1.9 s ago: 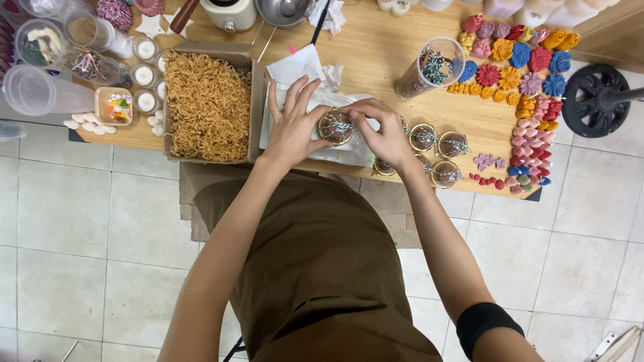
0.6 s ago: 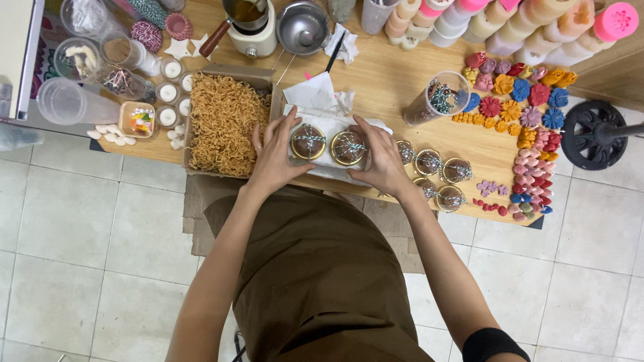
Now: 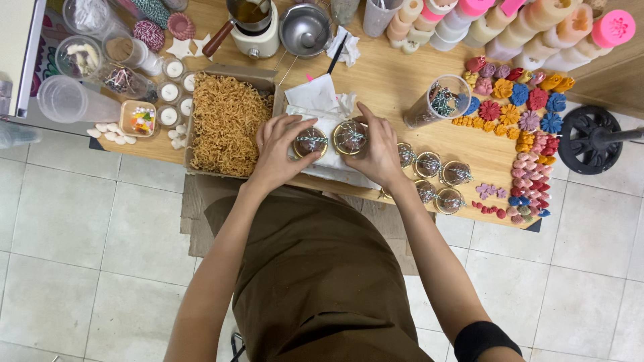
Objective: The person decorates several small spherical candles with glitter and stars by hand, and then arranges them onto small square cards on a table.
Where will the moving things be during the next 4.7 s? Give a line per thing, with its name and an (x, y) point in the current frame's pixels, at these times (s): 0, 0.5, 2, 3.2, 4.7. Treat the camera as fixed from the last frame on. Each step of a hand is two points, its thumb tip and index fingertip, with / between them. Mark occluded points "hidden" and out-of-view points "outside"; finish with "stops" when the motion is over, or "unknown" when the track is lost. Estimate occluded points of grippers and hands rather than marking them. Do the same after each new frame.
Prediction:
gold-lidded candle jar with twine bow: (351, 138) hidden hidden (359, 140) outside
gold-lidded candle jar with twine bow: (310, 144) (313, 141) (314, 141) (316, 146) outside
left hand: (319, 158)/(315, 123) (311, 151)/(307, 124) (314, 162)/(307, 122) (322, 165)/(305, 128) (10, 233)/outside
right hand: (347, 160)/(360, 103) (322, 157)/(325, 124) (322, 141)/(321, 132) (361, 162)/(365, 116) outside

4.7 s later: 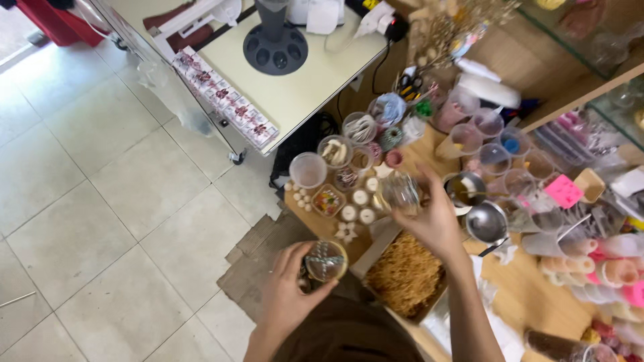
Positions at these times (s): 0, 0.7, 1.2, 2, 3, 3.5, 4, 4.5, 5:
gold-lidded candle jar with twine bow: (399, 192) (293, 103) (273, 96) stops
gold-lidded candle jar with twine bow: (325, 261) (174, 143) (146, 51) (187, 12) (252, 71) (255, 78) (246, 64) stops
left hand: (333, 282)/(310, 243) (206, 187)/(184, 160) (171, 104)/(159, 78) (199, 61)/(200, 37) (256, 102)/(264, 83) (252, 100)/(272, 89) (224, 114)/(262, 77) stops
right hand: (396, 213)/(420, 166) (282, 111)/(300, 78) (267, 99)/(281, 69) (266, 106)/(275, 75) (272, 103)/(287, 79) (280, 107)/(289, 87) (278, 106)/(288, 89) (272, 105)/(280, 89) (272, 107)/(280, 92)

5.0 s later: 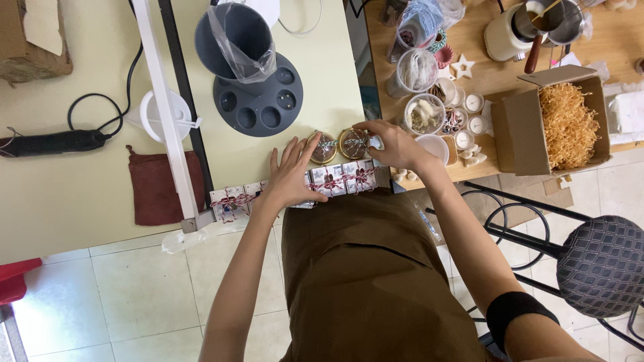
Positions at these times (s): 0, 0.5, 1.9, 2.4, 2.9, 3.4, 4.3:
gold-lidded candle jar with twine bow: (353, 143) (355, 148) (368, 144) stops
gold-lidded candle jar with twine bow: (322, 148) (322, 148) (341, 149) (343, 147) (341, 149) (339, 152) (327, 149)
left hand: (325, 207)/(318, 133) (326, 207)/(310, 132) (333, 164)/(334, 126) (340, 163)/(333, 124) (337, 165)/(331, 126) (331, 168)/(325, 128) (316, 166)/(329, 119)
right hand: (370, 150)/(356, 125) (379, 151)/(367, 120) (381, 153)/(361, 129) (383, 158)/(370, 124) (385, 156)/(371, 126) (391, 159)/(375, 121) (391, 163)/(378, 127)

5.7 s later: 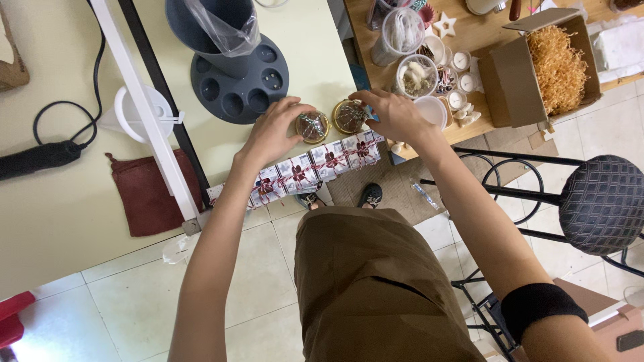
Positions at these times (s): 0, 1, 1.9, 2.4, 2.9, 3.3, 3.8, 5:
black stool with patterned seat and backrest: (607, 204) (607, 204) (607, 204) (607, 204) (607, 204) (607, 204) (607, 204) (599, 234)
left hand: (301, 141)/(312, 110) (310, 147)/(307, 116) (314, 148)/(308, 117) (321, 194)/(302, 145) (322, 193)/(312, 154) (323, 197)/(304, 150) (325, 187)/(303, 157) (610, 163)/(613, 152)
right hand: (371, 124)/(353, 94) (372, 126)/(349, 98) (374, 127)/(344, 103) (344, 184)/(338, 141) (348, 183)/(339, 145) (341, 166)/(349, 123) (359, 166)/(372, 132) outside

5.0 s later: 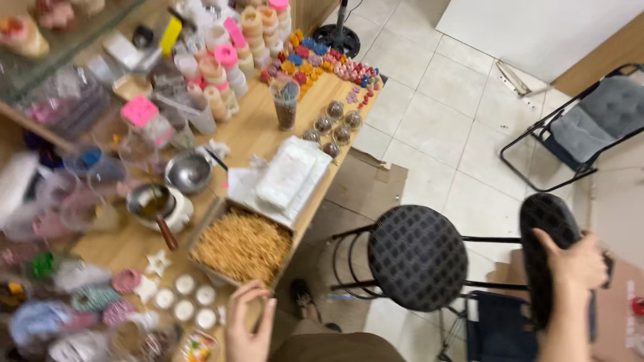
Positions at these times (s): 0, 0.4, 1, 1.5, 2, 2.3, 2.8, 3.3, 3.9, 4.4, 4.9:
gold-lidded candle jar with twine bow: (353, 119) (353, 119) (353, 119) (353, 119) (362, 106) (379, 76) (347, 153) (333, 157) stops
black stool with patterned seat and backrest: (418, 257) (428, 283) (470, 255) (506, 134) (506, 134) hidden hidden hidden hidden hidden hidden
left hand: (270, 299)/(263, 290) (271, 259)/(267, 249) (296, 217)/(291, 210) (394, 123)/(387, 116) (358, 146)/(349, 141) (345, 148)/(336, 145) (335, 165)/(328, 161) (333, 165)/(319, 158) (345, 156)/(319, 141) (346, 161)/(318, 145) (345, 163)/(321, 144)
right hand: (534, 234)/(588, 239) (567, 305)/(612, 339) (574, 277)/(609, 298) (382, 106)/(375, 80) (368, 112)/(356, 91) (382, 84)/(374, 59) (362, 152)/(333, 131) (352, 151)/(322, 127) (348, 149)/(321, 134) stops

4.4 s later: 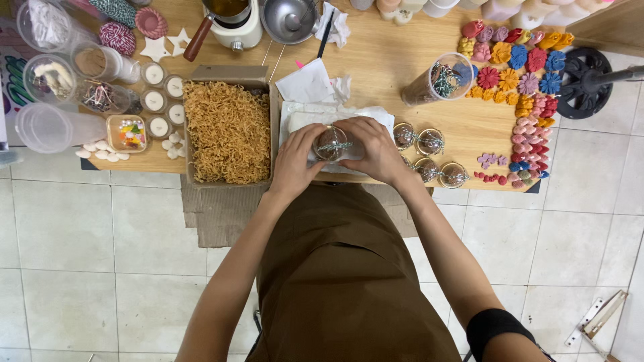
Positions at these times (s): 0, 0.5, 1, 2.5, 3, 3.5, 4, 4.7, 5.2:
left hand: (327, 165)/(323, 127) (325, 165)/(326, 129) (327, 165)/(325, 129) (334, 166)/(322, 125) (326, 150)/(324, 141) (321, 148)/(318, 145) (335, 160)/(322, 124) (337, 162)/(336, 123) (338, 163)/(328, 118)
right hand: (344, 165)/(337, 125) (341, 167)/(334, 124) (340, 172)/(340, 129) (349, 153)/(348, 139) (343, 151)/(343, 143) (343, 150)/(344, 138) (345, 154)/(347, 130) (342, 159)/(348, 126) (350, 153)/(358, 133)

